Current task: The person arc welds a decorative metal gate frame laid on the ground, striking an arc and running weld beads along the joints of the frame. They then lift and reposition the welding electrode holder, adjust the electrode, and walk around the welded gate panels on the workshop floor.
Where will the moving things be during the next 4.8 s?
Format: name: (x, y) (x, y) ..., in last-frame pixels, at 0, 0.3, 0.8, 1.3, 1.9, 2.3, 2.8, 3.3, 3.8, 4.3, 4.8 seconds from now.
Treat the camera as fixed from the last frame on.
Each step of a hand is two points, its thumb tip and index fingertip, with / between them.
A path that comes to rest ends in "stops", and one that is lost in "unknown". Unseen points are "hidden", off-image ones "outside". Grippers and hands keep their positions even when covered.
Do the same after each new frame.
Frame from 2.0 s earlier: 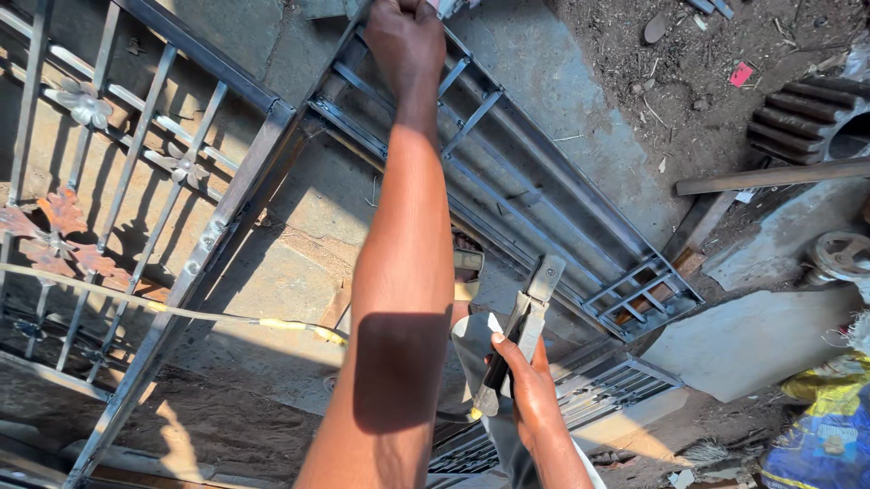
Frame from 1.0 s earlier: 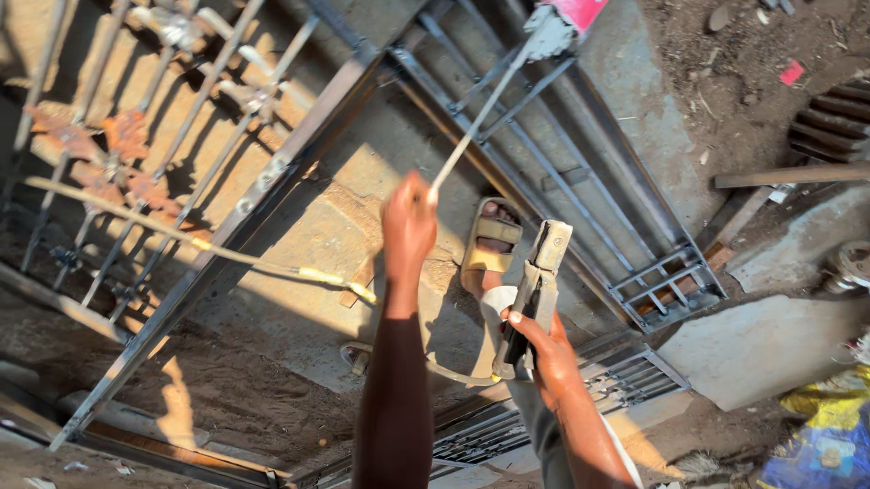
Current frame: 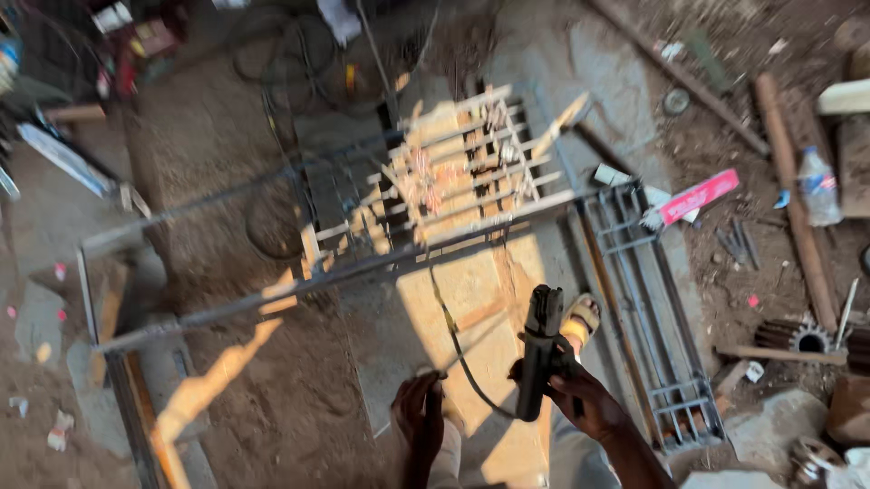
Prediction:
welding electrode holder with cable: (538, 348) (572, 361) (549, 347) (547, 307) (568, 312) (562, 292) (555, 267) (563, 267) (575, 268) (593, 264) (556, 292)
welding electrode rod: (459, 360) (466, 347) (446, 342) (446, 313) (541, 244) (599, 216) (575, 212) (581, 213) (586, 214) (591, 210) (532, 246)
left hand: (436, 377)/(439, 371) (430, 369)/(432, 364) (422, 358)/(420, 357) (416, 325)/(402, 331) (482, 304)/(484, 282) (523, 311)/(518, 304) (540, 294)/(528, 283) (543, 294)/(530, 288) (544, 295)/(537, 288) (549, 288)/(545, 281) (531, 239)/(526, 240)
right hand: (552, 376)/(522, 344) (595, 390)/(548, 345) (569, 373)/(537, 348) (549, 349)/(545, 324) (560, 311)/(561, 314) (529, 281)/(563, 282) (533, 266)/(558, 268) (539, 268)/(562, 264) (547, 269)/(569, 265) (560, 267)/(577, 268) (546, 308)/(553, 290)

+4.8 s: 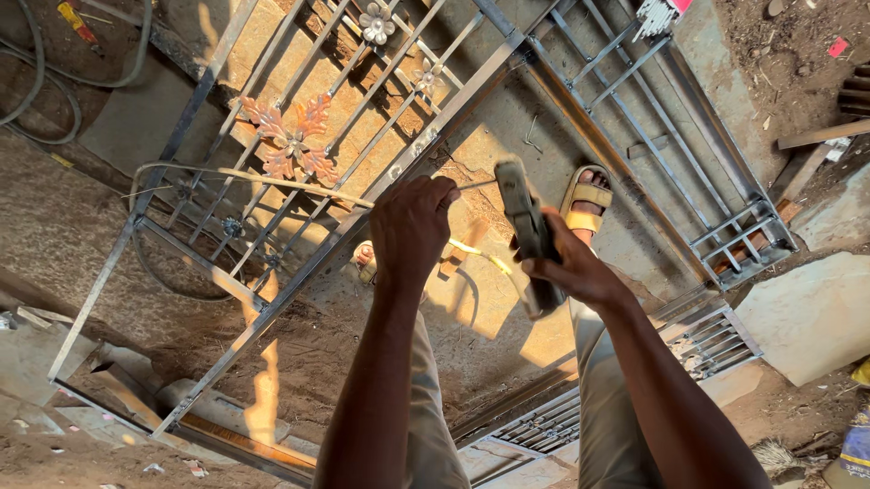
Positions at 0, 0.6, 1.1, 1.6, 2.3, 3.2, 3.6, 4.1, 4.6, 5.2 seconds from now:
welding electrode holder with cable: (526, 231) (528, 225) (559, 179) (562, 152) (611, 153) (555, 151) (579, 151) (612, 157) (578, 151) (581, 152)
welding electrode rod: (465, 186) (468, 188) (518, 79) (529, 63) (572, 65) (519, 65) (536, 66) (571, 72) (539, 62) (542, 66)
left hand: (457, 187)/(450, 188) (464, 193)/(453, 176) (530, 236)/(520, 214) (546, 224)/(532, 212) (574, 220)/(553, 182) (554, 229)/(528, 201) (558, 229)/(533, 206) (583, 233)/(554, 193) (575, 233)/(544, 195) (577, 235)/(547, 199)
right hand: (518, 273)/(523, 220) (516, 255)/(531, 220) (521, 213)/(561, 183) (524, 186)/(565, 160) (575, 152)/(594, 143) (525, 188)/(563, 161) (539, 183)/(579, 161) (570, 172)/(598, 153) (539, 183)/(584, 162) (542, 184)/(584, 164)

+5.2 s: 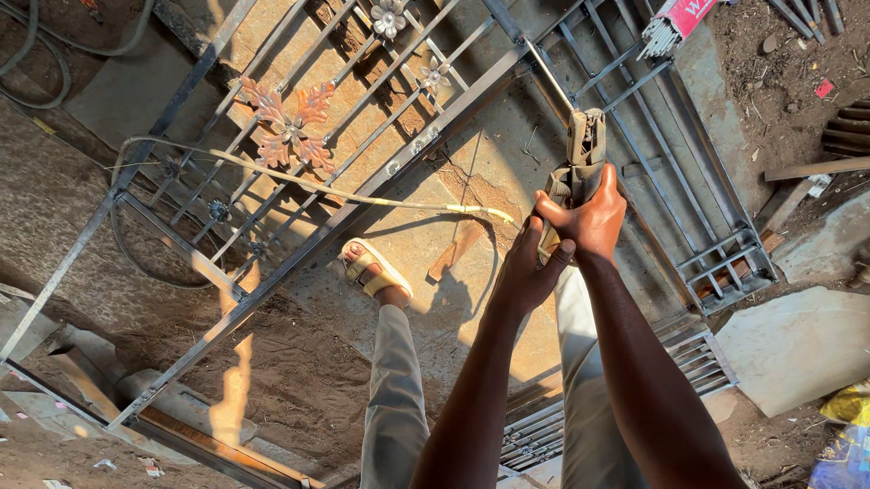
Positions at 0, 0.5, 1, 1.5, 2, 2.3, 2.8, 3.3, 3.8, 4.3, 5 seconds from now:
welding electrode holder with cable: (580, 163) (617, 181) (544, 178) (611, 183) (553, 179) (553, 173) stops
welding electrode rod: (549, 75) (589, 86) (532, 83) (590, 99) (535, 86) (539, 94) (535, 87) stops
left hand: (572, 245)/(543, 208) (584, 248)/(554, 202) (535, 244)/(511, 220) (574, 257)/(535, 218) (555, 246)/(518, 207) (554, 242)/(515, 204) stops
right hand: (540, 192)/(583, 175) (600, 169)/(608, 165) (513, 202)/(548, 178) (577, 188)/(596, 179) (519, 204)/(561, 180) (516, 201)/(557, 186) stops

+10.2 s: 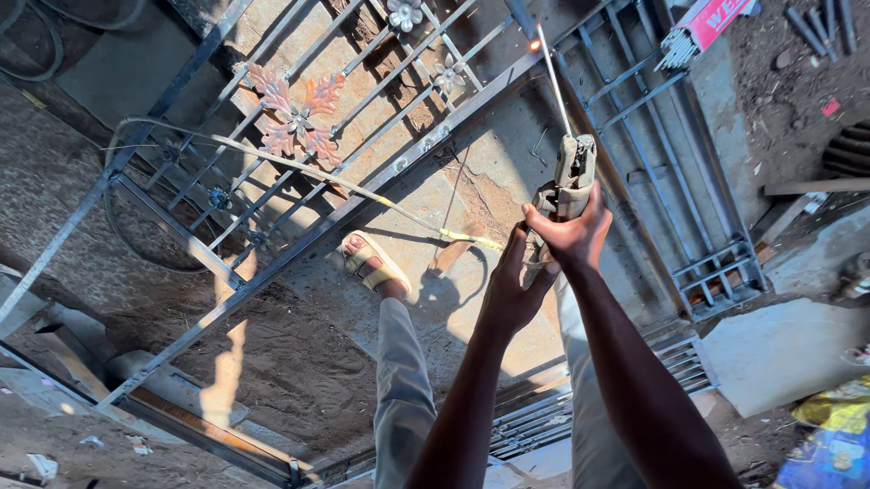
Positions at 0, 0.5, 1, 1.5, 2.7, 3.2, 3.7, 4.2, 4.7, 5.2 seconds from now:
welding electrode holder with cable: (567, 190) (512, 137) outside outside outside outside outside outside outside outside
welding electrode rod: (555, 82) (493, 40) outside outside outside outside outside outside outside outside
left hand: (557, 265)/(521, 220) (497, 268)/(451, 201) (489, 75)/(441, 43) (511, 41)/(460, 31) (513, 34)/(459, 27) (518, 33)/(461, 22) (518, 27)/(462, 24) (518, 27)/(463, 24) (520, 28)/(465, 25) (518, 24)/(463, 18)
right hand: (527, 205)/(564, 182) (459, 175)/(500, 138) (426, 1)/outside outside outside outside outside outside outside outside

